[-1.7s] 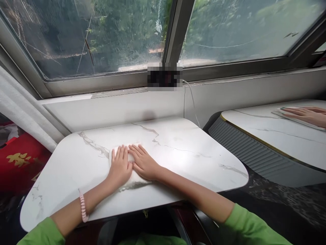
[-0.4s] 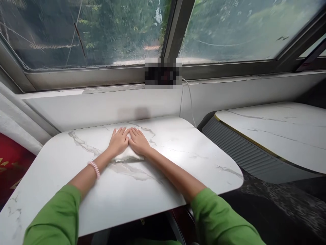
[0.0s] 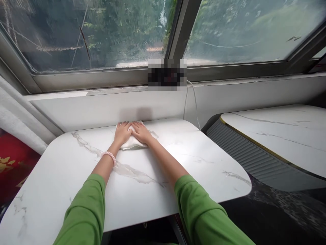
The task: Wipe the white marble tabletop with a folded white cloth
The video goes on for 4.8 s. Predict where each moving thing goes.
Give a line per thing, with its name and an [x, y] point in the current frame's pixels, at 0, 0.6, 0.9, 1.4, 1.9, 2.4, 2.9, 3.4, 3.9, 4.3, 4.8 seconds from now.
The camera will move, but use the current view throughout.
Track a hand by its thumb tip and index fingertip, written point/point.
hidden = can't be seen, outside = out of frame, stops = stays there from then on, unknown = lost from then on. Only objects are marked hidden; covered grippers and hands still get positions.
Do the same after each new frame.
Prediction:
folded white cloth: [131, 137] [151, 190] [163, 198] [149, 147] [145, 133] [170, 176] [189, 184] [163, 137] [164, 135] [208, 177] [217, 168]
left hand: [130, 129]/[132, 124] [151, 179]/[149, 161] [166, 192]/[162, 170] [150, 140]/[150, 132] [147, 127]/[148, 122] [174, 169]/[169, 153] [195, 184]/[189, 164] [167, 132]/[165, 126] [167, 132]/[165, 125] [219, 174]/[209, 157] [228, 166]/[219, 150]
right hand: [132, 131]/[131, 124] [151, 183]/[146, 160] [163, 192]/[159, 168] [151, 139]/[147, 129] [149, 126]/[146, 120] [173, 166]/[165, 149] [189, 173]/[180, 156] [165, 130]/[159, 125] [166, 129]/[160, 124] [213, 167]/[201, 154] [222, 159]/[210, 146]

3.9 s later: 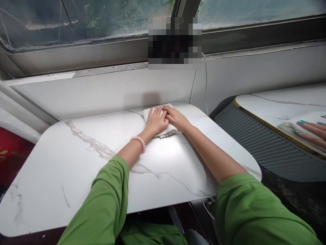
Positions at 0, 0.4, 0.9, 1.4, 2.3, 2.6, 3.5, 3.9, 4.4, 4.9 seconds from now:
folded white cloth: [163, 121] [208, 166] [218, 157] [187, 117] [197, 135] [214, 163] [161, 117] [161, 117] [181, 165] [173, 168]
left hand: [166, 117]/[165, 110] [221, 164]/[212, 145] [232, 155]/[225, 137] [194, 112]/[193, 105] [206, 131]/[200, 118] [227, 162]/[220, 142] [167, 113]/[169, 107] [166, 114]/[166, 106] [192, 164]/[190, 146] [182, 166]/[181, 147]
right hand: [165, 115]/[160, 109] [214, 157]/[203, 142] [227, 147]/[214, 133] [193, 109]/[186, 104] [202, 127]/[193, 116] [223, 154]/[211, 139] [168, 111]/[163, 106] [167, 111]/[161, 106] [190, 157]/[182, 142] [181, 159]/[172, 143]

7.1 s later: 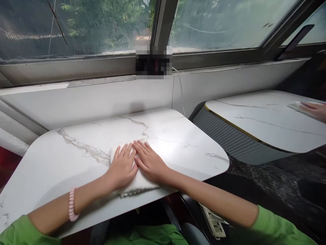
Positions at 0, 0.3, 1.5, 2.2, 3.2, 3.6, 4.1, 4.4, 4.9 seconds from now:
folded white cloth: [134, 169] [120, 141] [126, 184] [104, 145] [103, 159] [98, 206] [75, 153] [73, 139] [63, 168]
left hand: [135, 162]/[136, 148] [121, 133]/[123, 125] [128, 178]/[131, 162] [103, 138]/[107, 131] [104, 156]/[107, 143] [100, 201]/[106, 177] [75, 147]/[81, 138] [73, 133]/[78, 127] [60, 161]/[70, 148]
right hand: [135, 157]/[131, 144] [120, 131]/[118, 123] [129, 175]/[123, 161] [104, 136]/[102, 133] [105, 156]/[101, 142] [101, 203]/[94, 178] [75, 149]/[74, 137] [73, 134]/[74, 124] [61, 166]/[61, 149]

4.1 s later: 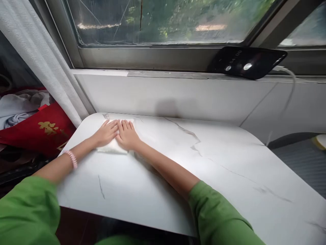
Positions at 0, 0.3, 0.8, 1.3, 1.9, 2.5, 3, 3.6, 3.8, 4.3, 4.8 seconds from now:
folded white cloth: [116, 137] [115, 124] [105, 147] [77, 187] [101, 127] [94, 135] [87, 183] [116, 138] [123, 124] [126, 131] [140, 195]
left hand: [118, 132]/[123, 125] [117, 117]/[122, 113] [105, 141]/[113, 132] [75, 181]/[85, 164] [102, 122]/[107, 116] [95, 132]/[102, 123] [83, 179]/[92, 161] [116, 132]/[122, 124] [124, 120]/[129, 115] [125, 127]/[129, 122] [142, 189]/[151, 171]
right hand: [117, 134]/[118, 122] [117, 119]/[119, 110] [104, 145]/[106, 130] [66, 196]/[72, 165] [99, 124]/[99, 114] [94, 132]/[92, 122] [82, 183]/[78, 161] [115, 133]/[113, 121] [124, 121]/[122, 112] [127, 128]/[123, 119] [142, 194]/[135, 168]

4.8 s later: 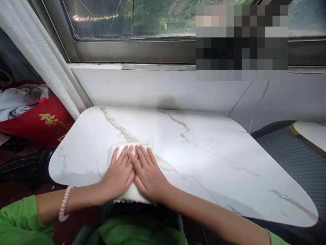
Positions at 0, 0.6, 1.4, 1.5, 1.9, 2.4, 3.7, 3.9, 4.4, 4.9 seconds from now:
folded white cloth: [131, 174] [146, 134] [149, 120] [151, 122] [173, 154] [197, 183] [205, 141] [217, 157] [234, 184] [230, 175]
left hand: [134, 168]/[142, 154] [146, 127]/[151, 122] [150, 116]/[153, 111] [152, 119]/[153, 114] [178, 151]/[180, 140] [205, 182]/[208, 164] [208, 136]/[210, 127] [224, 154]/[225, 142] [242, 185]/[241, 169] [239, 173]/[238, 158]
right hand: [134, 173]/[128, 152] [148, 129]/[144, 119] [154, 117]/[148, 109] [155, 121]/[149, 112] [179, 153]/[174, 137] [204, 182]/[200, 158] [211, 139]/[205, 124] [229, 157]/[220, 139] [244, 186]/[237, 162] [240, 173]/[234, 152]

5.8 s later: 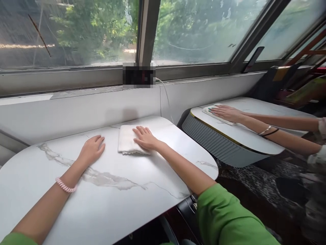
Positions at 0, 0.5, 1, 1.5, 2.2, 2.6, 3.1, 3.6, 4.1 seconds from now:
folded white cloth: [133, 140] [122, 144] [114, 154] [133, 137] [111, 161] [152, 134] [136, 164] [112, 195] [148, 132]
left hand: [104, 144]/[105, 139] [95, 145]/[98, 141] [86, 143]/[88, 138] stops
right hand: [134, 138]/[133, 129] [122, 144]/[122, 133] [112, 156]/[109, 142] [128, 136]/[133, 127] [111, 163]/[104, 150] [150, 133]/[156, 126] [133, 167]/[137, 151] [113, 201]/[109, 176] [146, 131]/[150, 124]

